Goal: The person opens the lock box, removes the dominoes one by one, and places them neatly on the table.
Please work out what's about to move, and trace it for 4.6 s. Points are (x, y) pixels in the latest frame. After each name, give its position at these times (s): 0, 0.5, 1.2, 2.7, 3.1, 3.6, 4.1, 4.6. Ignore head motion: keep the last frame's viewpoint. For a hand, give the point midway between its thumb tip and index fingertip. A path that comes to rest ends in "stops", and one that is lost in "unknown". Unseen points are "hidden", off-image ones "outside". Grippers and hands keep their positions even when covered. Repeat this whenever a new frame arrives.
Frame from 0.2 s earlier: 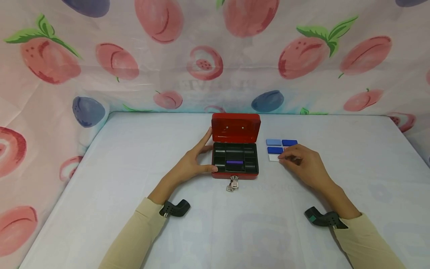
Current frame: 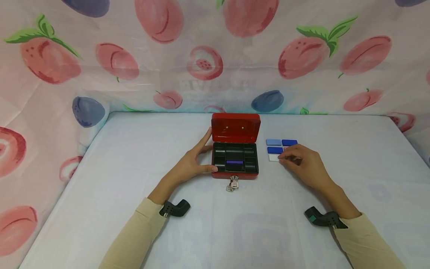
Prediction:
right hand: (281, 160) (282, 160) (285, 157) (249, 159) (241, 163) (237, 165) stops

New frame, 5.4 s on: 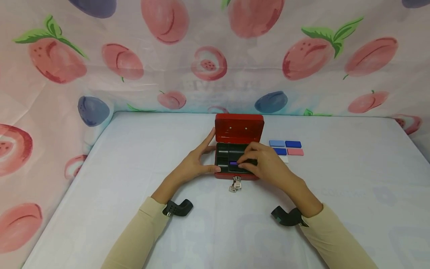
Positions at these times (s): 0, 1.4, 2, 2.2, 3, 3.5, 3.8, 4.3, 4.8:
purple domino: (236, 163) (238, 161) (240, 156) (241, 154) (258, 152) (274, 151) (282, 153) (290, 155) (297, 158)
right hand: (240, 166) (241, 161) (244, 157) (244, 155) (262, 152) (278, 152) (284, 154) (294, 156) (301, 158)

